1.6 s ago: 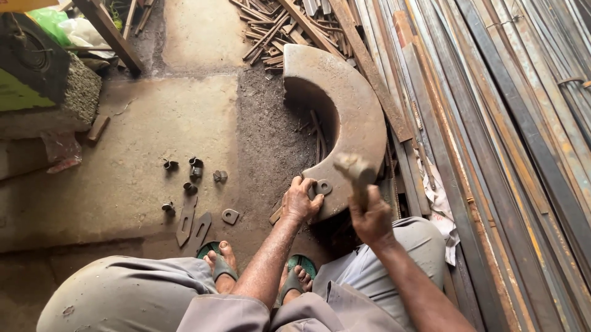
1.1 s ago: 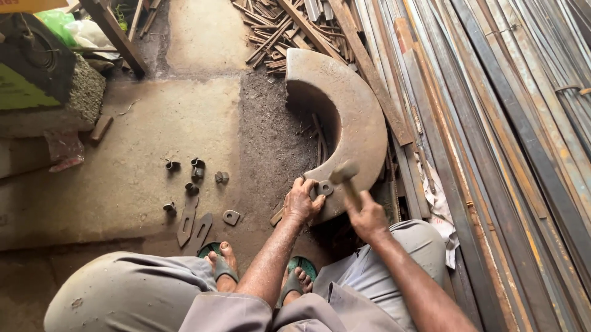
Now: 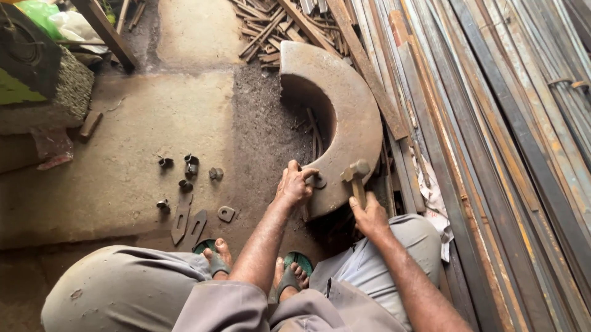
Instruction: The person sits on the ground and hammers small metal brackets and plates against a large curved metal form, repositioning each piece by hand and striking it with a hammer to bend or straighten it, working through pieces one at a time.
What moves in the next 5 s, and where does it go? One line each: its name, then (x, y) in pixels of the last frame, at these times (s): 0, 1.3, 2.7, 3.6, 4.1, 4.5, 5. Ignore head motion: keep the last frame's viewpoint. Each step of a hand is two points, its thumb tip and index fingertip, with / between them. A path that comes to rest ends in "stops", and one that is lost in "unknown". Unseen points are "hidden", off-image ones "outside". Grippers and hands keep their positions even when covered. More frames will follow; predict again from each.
hammer with wooden handle: (356, 177) (332, 180) (348, 173) (352, 183) (352, 167) (338, 161) (344, 161)
left hand: (313, 188)/(316, 170) (318, 191)/(306, 173) (320, 189)/(307, 177) (312, 190)/(312, 168) (318, 186)/(298, 170) (317, 187)/(289, 170) (317, 187)/(290, 172)
right hand: (352, 199)/(359, 202) (335, 195)/(343, 192) (342, 193)/(351, 185) (349, 205)/(356, 208) (350, 193)/(353, 195) (337, 184)/(344, 181) (342, 185)/(348, 183)

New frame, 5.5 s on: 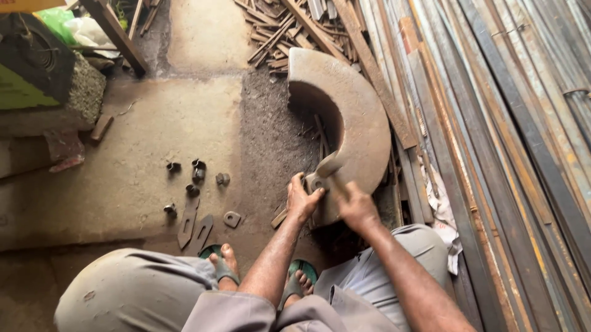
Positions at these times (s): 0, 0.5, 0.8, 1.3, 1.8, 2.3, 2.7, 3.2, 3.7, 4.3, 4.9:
hammer with wooden handle: (332, 172) (366, 196) (364, 194) (354, 171) (355, 188) (334, 192) (330, 184) (342, 165) (340, 179) (331, 168) (367, 199)
small metal plate with round hole: (316, 184) (312, 184) (311, 189) (312, 189) (312, 193) (311, 193) (310, 195) (311, 195) (311, 195) (310, 195) (323, 187)
left hand: (324, 192)/(299, 173) (313, 183)/(300, 179) (308, 188)/(306, 187) (307, 187)/(306, 193) (308, 191)/(305, 198) (308, 192)/(306, 199) (308, 192)/(306, 200) (308, 191)/(306, 201) (308, 192)/(305, 201) (310, 191)/(305, 199) (325, 191)/(316, 180)
right hand: (337, 187)/(344, 185) (369, 209)/(362, 216) (359, 208)/(357, 217) (352, 202)/(353, 201) (340, 207)/(350, 205) (335, 208)/(343, 205) (331, 205)/(339, 205) (341, 196)/(348, 194) (336, 199)/(344, 197) (334, 198)/(341, 194) (369, 215)/(364, 219)

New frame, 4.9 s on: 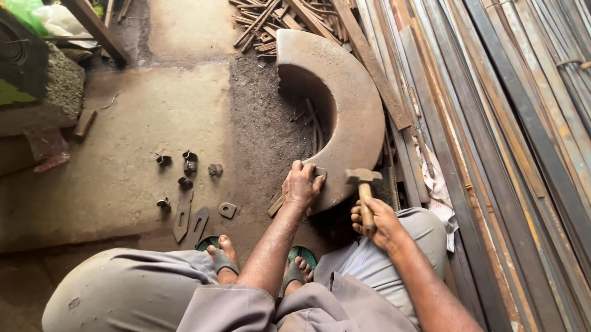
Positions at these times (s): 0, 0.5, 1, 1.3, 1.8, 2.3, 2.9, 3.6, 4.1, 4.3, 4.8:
hammer with wooden handle: (364, 183) (358, 151) (338, 160) (360, 160) (363, 172) (358, 168) (343, 151) (344, 156) (356, 156) (333, 172) (353, 160)
left hand: (321, 177)/(312, 166) (321, 184)/(309, 174) (321, 183)/(310, 175) (325, 182)/(312, 174) (327, 182)/(324, 173) (316, 183)/(307, 170) stops
right hand: (367, 199)/(362, 203) (351, 181)/(360, 170) (338, 181)/(348, 171) (360, 179)/(358, 184) (356, 184)/(355, 191) (348, 183)/(353, 191) (342, 179)/(350, 175) (344, 177)/(353, 173) (355, 182)/(362, 178) (345, 185)/(352, 180) (353, 180)/(351, 190)

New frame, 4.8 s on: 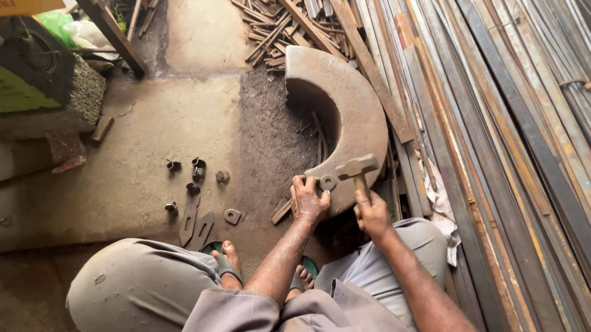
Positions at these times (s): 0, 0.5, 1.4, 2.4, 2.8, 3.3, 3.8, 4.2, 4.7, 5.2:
hammer with wooden handle: (357, 172) (352, 185) stops
small metal plate with round hole: (327, 184) (293, 186) (244, 217) hidden hidden hidden hidden hidden hidden hidden
long pointed slotted metal plate: (188, 222) (188, 222) (188, 222) (188, 222) (185, 221) (188, 213) (200, 232) (273, 190) (305, 187) (322, 199)
shorter slotted metal plate: (203, 229) (203, 229) (203, 229) (203, 229) (203, 229) hidden hidden hidden hidden (329, 182)
left hand: (329, 193)/(316, 181) (296, 187)/(286, 176) (249, 219)/(235, 215) (201, 242)/(191, 238) (211, 244)/(198, 241) (201, 229)/(190, 227) (211, 224)/(204, 228) (276, 189)/(271, 186) (296, 176)/(289, 167) (292, 172)/(285, 158)
right hand: (358, 193)/(356, 202) (340, 201)/(357, 204) (455, 205)/(463, 202) (305, 220)/(307, 207) (299, 219)/(303, 206) (298, 218)/(303, 206) (296, 218)/(302, 204) (282, 184)/(283, 182) (297, 197)/(293, 200) (330, 192)/(314, 191)

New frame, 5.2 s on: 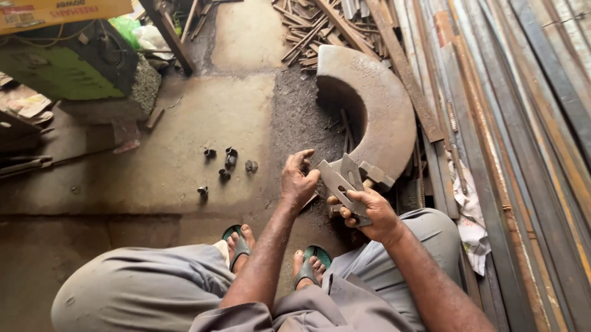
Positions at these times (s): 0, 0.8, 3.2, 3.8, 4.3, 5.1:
long pointed slotted metal plate: (340, 189) (187, 211) (346, 162) (360, 177) (369, 183) (365, 177)
bunch of small dark curled metal brackets: (226, 166) (226, 166) (226, 166) (226, 166) (231, 158) (209, 220)
left hand: (317, 167)/(312, 153) (152, 176)/(166, 180) unknown
right hand: (352, 188)/(336, 185) (236, 232)/(220, 208) (335, 153)/(338, 152) (352, 169)/(353, 169) (362, 175)/(362, 176) (356, 171)/(357, 170)

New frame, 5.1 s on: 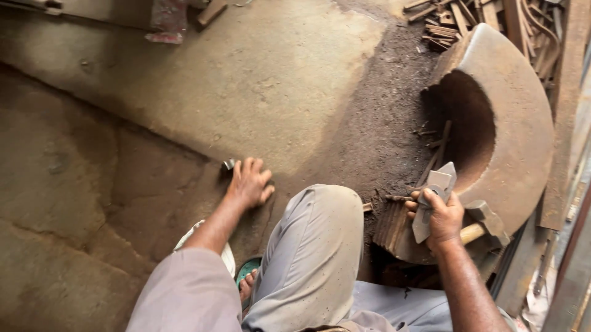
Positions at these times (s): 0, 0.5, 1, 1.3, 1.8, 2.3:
bunch of small dark curled metal brackets: (240, 172) (245, 175) (236, 167) (241, 174) (251, 177) (226, 183)
left hand: (271, 189)/(267, 173) (272, 185)/(257, 157) (268, 183)/(259, 165) (268, 186)/(257, 161) (271, 186)/(262, 165) (242, 186)/(234, 173)
right hand: (427, 191)/(426, 188) (430, 188)/(429, 186) (430, 187)/(430, 183) (435, 189)/(434, 186) (440, 191)/(439, 187) (435, 186)/(434, 182)

